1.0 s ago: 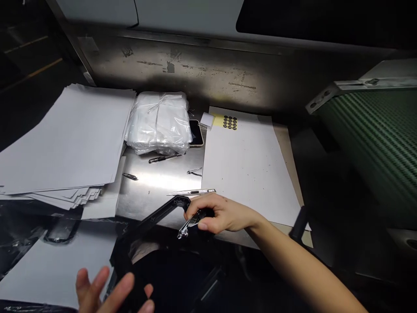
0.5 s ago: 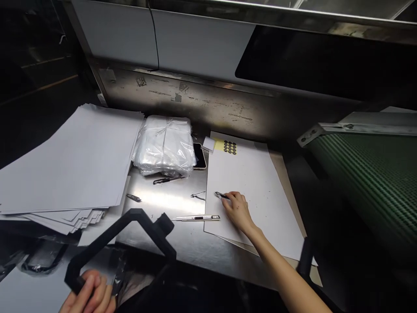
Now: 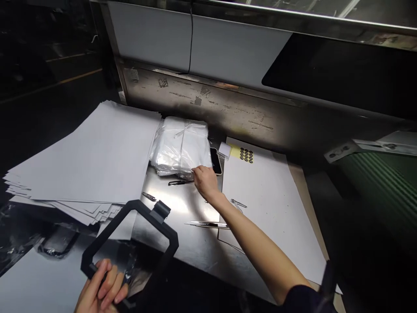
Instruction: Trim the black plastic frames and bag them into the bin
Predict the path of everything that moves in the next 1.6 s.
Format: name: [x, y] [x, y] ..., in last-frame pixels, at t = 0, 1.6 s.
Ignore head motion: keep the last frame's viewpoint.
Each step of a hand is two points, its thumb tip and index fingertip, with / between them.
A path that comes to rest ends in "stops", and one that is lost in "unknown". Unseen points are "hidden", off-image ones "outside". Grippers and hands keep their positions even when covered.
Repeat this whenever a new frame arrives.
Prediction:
right hand: [191, 172]/[189, 175] [203, 280]/[212, 295]

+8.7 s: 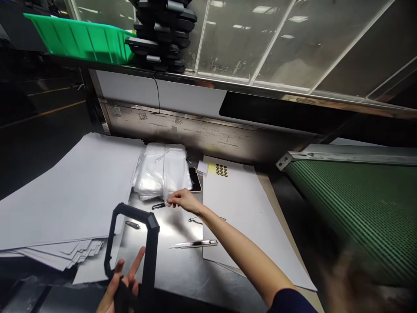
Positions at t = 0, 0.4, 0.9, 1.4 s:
black plastic frame: hidden [144, 240] [146, 260] outside
clear plastic bag: [171, 181] [170, 191] [169, 227] [165, 245]
right hand: [167, 198]/[166, 199] [167, 202]/[167, 206] [186, 224]/[189, 230] [158, 244]/[158, 259]

